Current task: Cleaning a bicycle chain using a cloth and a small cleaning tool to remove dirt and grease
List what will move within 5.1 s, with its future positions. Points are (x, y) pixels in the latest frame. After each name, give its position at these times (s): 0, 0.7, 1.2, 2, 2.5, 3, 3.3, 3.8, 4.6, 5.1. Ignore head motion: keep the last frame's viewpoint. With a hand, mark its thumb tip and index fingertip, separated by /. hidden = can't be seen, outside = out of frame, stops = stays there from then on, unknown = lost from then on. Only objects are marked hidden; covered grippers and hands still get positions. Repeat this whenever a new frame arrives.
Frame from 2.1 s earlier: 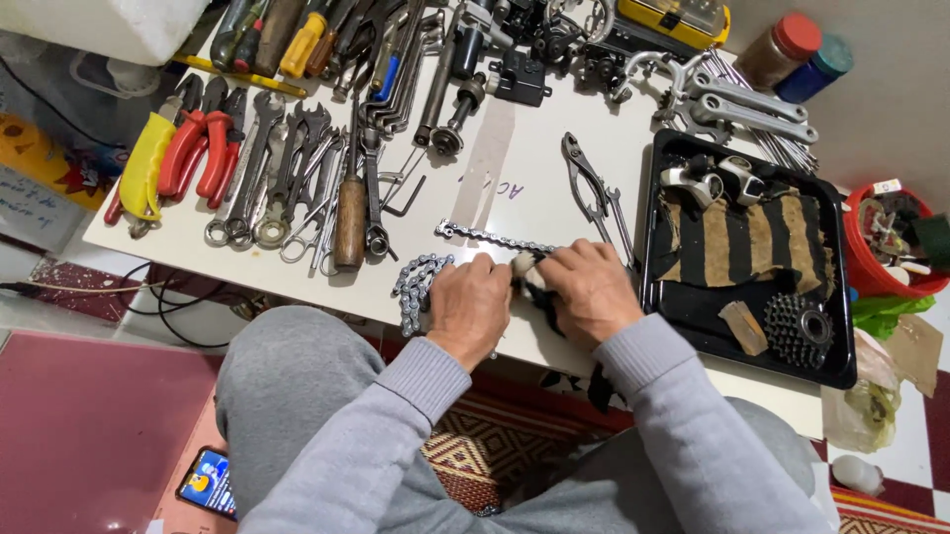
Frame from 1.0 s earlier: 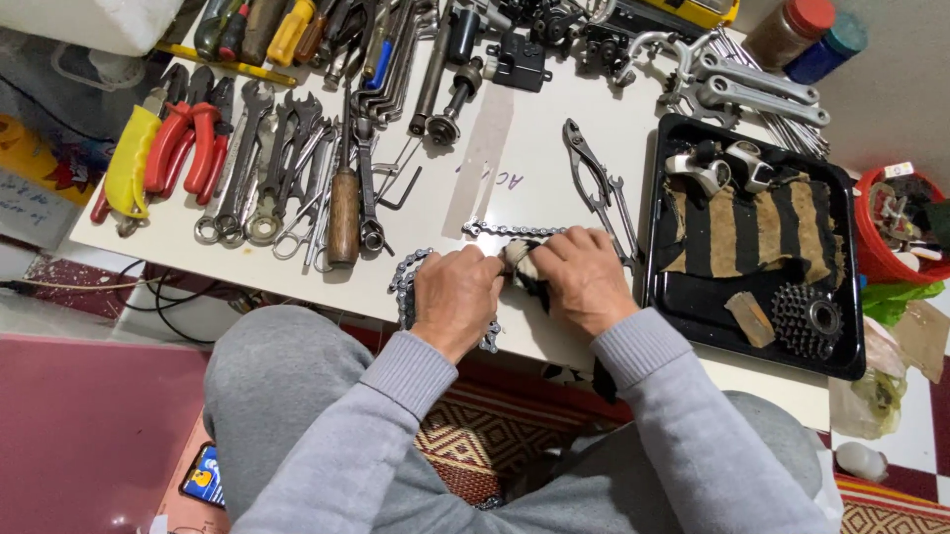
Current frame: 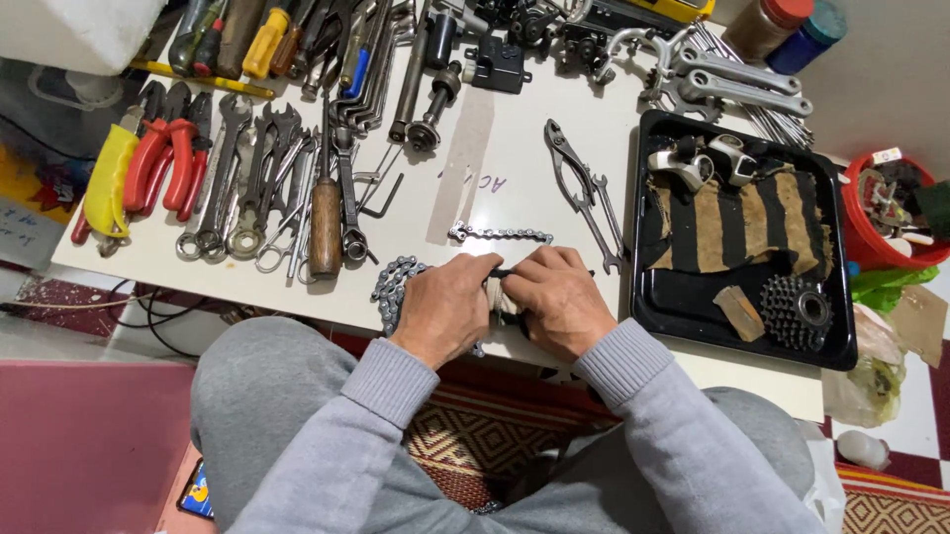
black and beige striped cleaning cloth: (508, 297) (514, 285) (504, 294) (531, 279) (529, 279) (508, 287) (525, 277) (514, 288) (539, 263) (551, 256)
left hand: (474, 285)/(498, 262) (484, 296)/(483, 293) (465, 266)/(476, 261) (490, 296)/(482, 290) (492, 304)/(480, 297) (480, 302)/(474, 287) (475, 294)/(475, 279) (474, 291)/(482, 280) (477, 287)/(470, 284) (489, 287)/(486, 258)
right hand: (516, 296)/(520, 301) (539, 299)/(532, 286) (521, 302)/(518, 299) (559, 288)/(555, 282) (550, 289)/(548, 278) (529, 300)/(524, 288) (549, 294)/(548, 277) (535, 302)/(527, 288) (557, 282)/(557, 264) (576, 272)/(575, 257)

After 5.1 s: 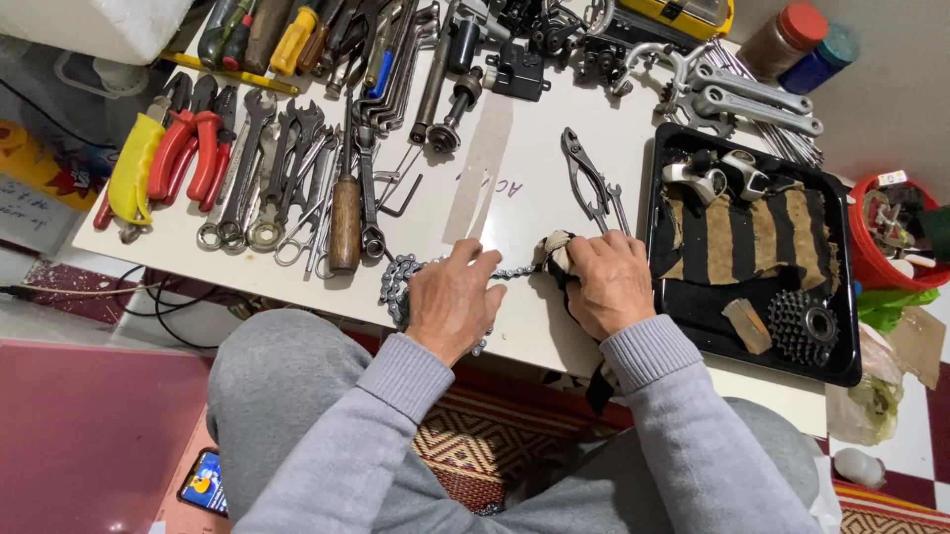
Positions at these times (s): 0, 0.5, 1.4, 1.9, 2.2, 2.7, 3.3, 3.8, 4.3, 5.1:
black and beige striped cleaning cloth: (558, 263) (537, 274) (537, 271) (551, 284) (559, 293) (557, 290) (566, 285) (558, 292) (575, 277) (576, 278)
left hand: (498, 290)/(496, 261) (500, 282)/(499, 279) (500, 281)/(500, 278) (509, 272)/(510, 267) (519, 272)/(512, 263) (512, 264)/(502, 260) (515, 267)/(525, 254) (514, 259)/(521, 244) (528, 267)/(529, 252) (530, 268)/(534, 262)
right hand: (582, 279)/(582, 264) (558, 294)/(556, 273) (556, 286)/(555, 274) (550, 288)/(545, 272) (556, 266)/(548, 255) (537, 267)/(538, 245) (565, 238)/(573, 223) (532, 269)/(546, 233) (570, 228)/(584, 215) (577, 229)/(585, 222)

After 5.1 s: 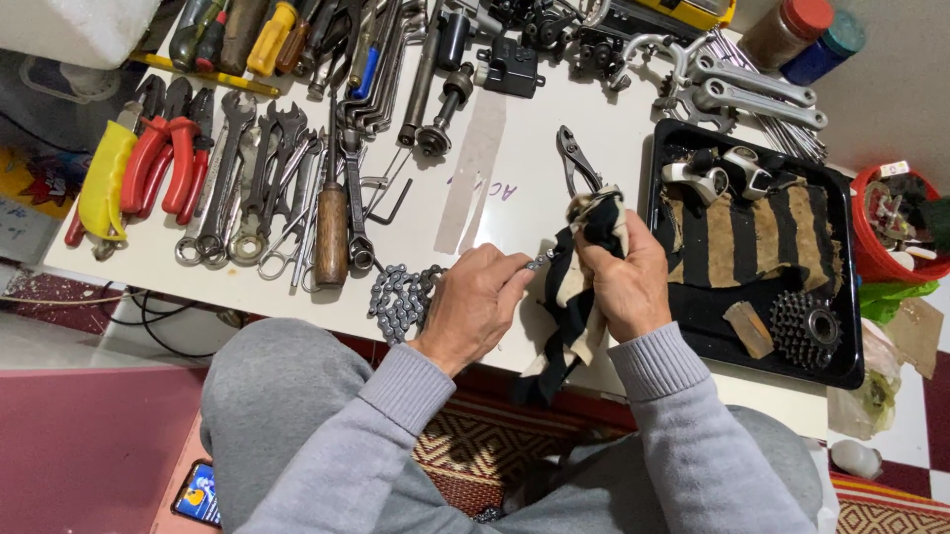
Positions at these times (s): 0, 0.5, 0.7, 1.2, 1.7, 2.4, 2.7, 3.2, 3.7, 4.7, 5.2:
black and beige striped cleaning cloth: (574, 282) (553, 296) (562, 293) (575, 287) (592, 286) (546, 298) (549, 301) (550, 297) (585, 298) (604, 273) (616, 284)
left hand: (527, 272)/(531, 265) (516, 276)/(524, 277) (526, 274)/(532, 274) (527, 289)/(534, 263) (520, 267)/(527, 256) (523, 270)/(529, 261) (525, 274)/(532, 261) (528, 281)/(530, 268) (521, 266)/(528, 254) (519, 257)/(528, 246) (535, 276)/(539, 261)
right hand: (576, 231)/(584, 223) (550, 272)/(550, 252) (556, 249)/(559, 238) (572, 233)/(581, 220) (581, 242)/(591, 221) (565, 301)/(560, 273) (571, 292)/(567, 282) (569, 281)/(572, 281) (578, 280)/(575, 266) (622, 258)/(623, 240) (616, 268)/(622, 257)

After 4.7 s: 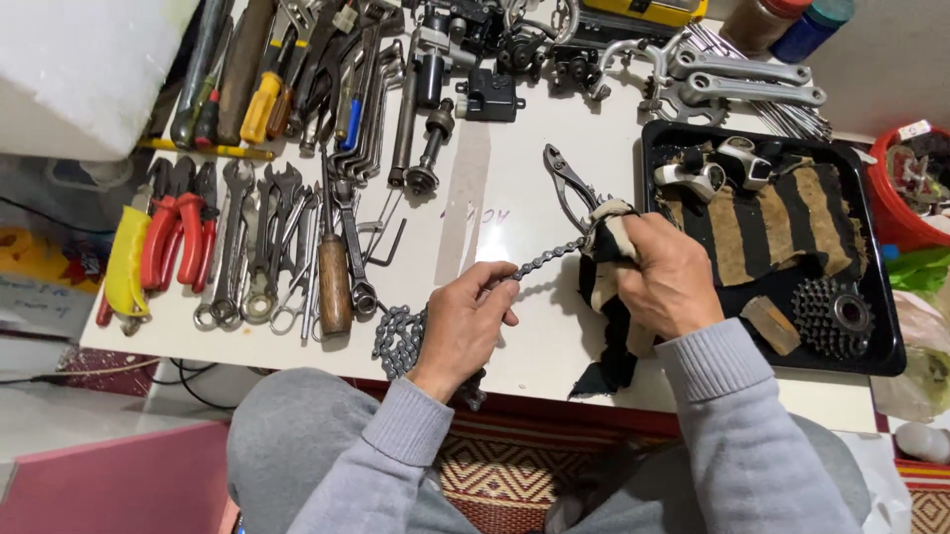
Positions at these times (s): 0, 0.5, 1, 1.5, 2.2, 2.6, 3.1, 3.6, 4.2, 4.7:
silver bicycle chain: (402, 337) (403, 336) (401, 342) (422, 337) (422, 333) (482, 339) (450, 311) (458, 316) (464, 327) (465, 328)
black and beige striped cleaning cloth: (606, 286) (616, 298) (613, 311) (603, 317) (597, 326) (600, 327) (600, 319) (596, 319) (517, 322) (549, 299)
left hand: (512, 285)/(520, 273) (531, 301)/(535, 285) (501, 338)/(516, 310) (456, 448)/(475, 339) (431, 381)/(464, 346) (447, 353)/(476, 343) (443, 283)/(443, 263) (448, 290)/(426, 262) (478, 281)/(459, 275) (479, 282)/(463, 279)
right hand: (623, 269)/(620, 251) (614, 283)/(619, 271) (614, 283)/(619, 269) (609, 293)/(615, 283) (602, 303)/(596, 284) (607, 303)/(599, 281) (598, 288)/(601, 274) (593, 286)/(606, 269) (518, 356)/(523, 310) (535, 327)/(560, 280)

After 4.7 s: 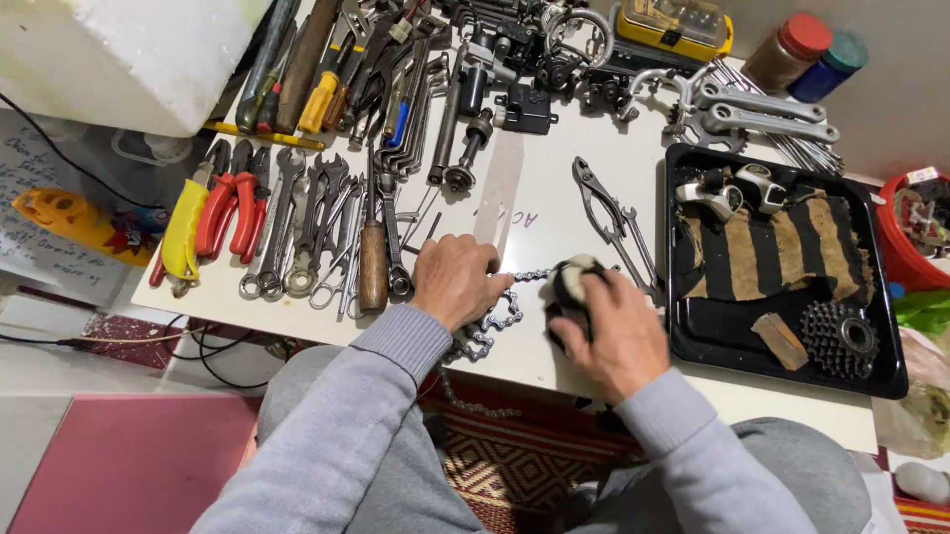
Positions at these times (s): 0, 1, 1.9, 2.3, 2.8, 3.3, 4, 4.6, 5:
black and beige striped cleaning cloth: (572, 298) (529, 293) (587, 307) (533, 302) (539, 305) (550, 303) (536, 305) (557, 298) (556, 308)
left hand: (506, 278)/(490, 275) (503, 283)/(501, 285) (494, 273)/(490, 276) (512, 275)/(523, 254) (514, 285)/(509, 281) (510, 287)/(507, 284) (511, 287)/(510, 286) (510, 286)/(512, 287) (498, 274)/(509, 241)
right hand: (557, 324)/(583, 281) (529, 287)/(528, 263) (597, 286)/(605, 264) (535, 291)/(531, 264) (540, 290)/(545, 267) (555, 275)/(559, 260) (540, 283)/(544, 264) (561, 264)/(569, 252) (550, 255)/(560, 239)

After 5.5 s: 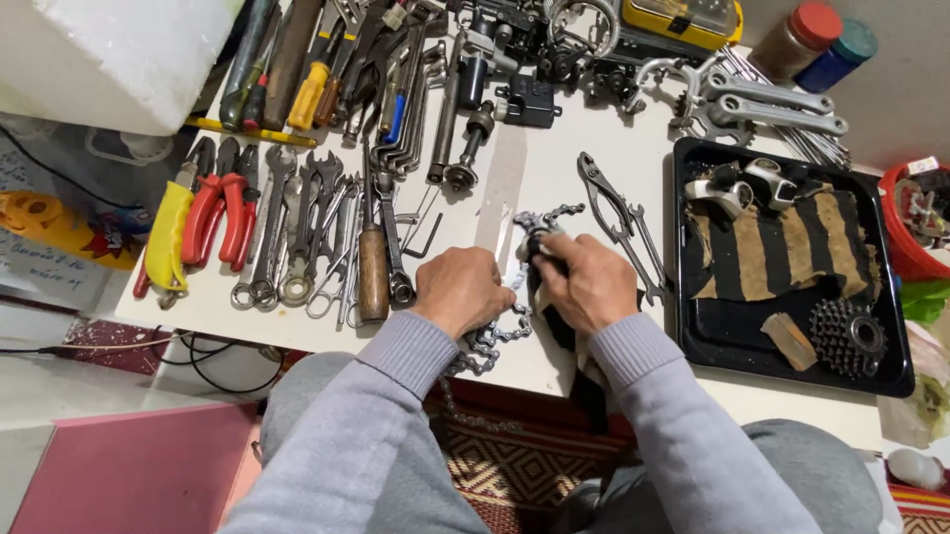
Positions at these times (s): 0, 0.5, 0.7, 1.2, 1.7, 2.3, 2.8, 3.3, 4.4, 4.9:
silver bicycle chain: (502, 323) (501, 327) (511, 322) (507, 325) (508, 323) (509, 324) (507, 326) (512, 325) (523, 269) (521, 278)
black and beige striped cleaning cloth: (554, 311) (549, 318) (566, 302) (557, 298) (561, 304) (562, 298) (552, 323) (560, 330) (587, 327) (578, 333)
left hand: (503, 297)/(493, 290) (508, 291)/(502, 291) (508, 293)/(502, 292) (503, 297)/(495, 300) (504, 292)/(493, 295) (505, 292)/(492, 291) (508, 293)/(498, 296) (512, 303)/(505, 308) (537, 318)/(510, 306) (516, 322)/(500, 304)
right hand: (545, 268)/(544, 245) (535, 277)/(527, 256) (551, 247)/(552, 228) (539, 244)/(541, 222) (539, 250)/(538, 229) (554, 238)/(554, 218) (538, 278)/(524, 253) (540, 281)/(533, 263) (562, 280)/(554, 256) (554, 286)/(549, 265)

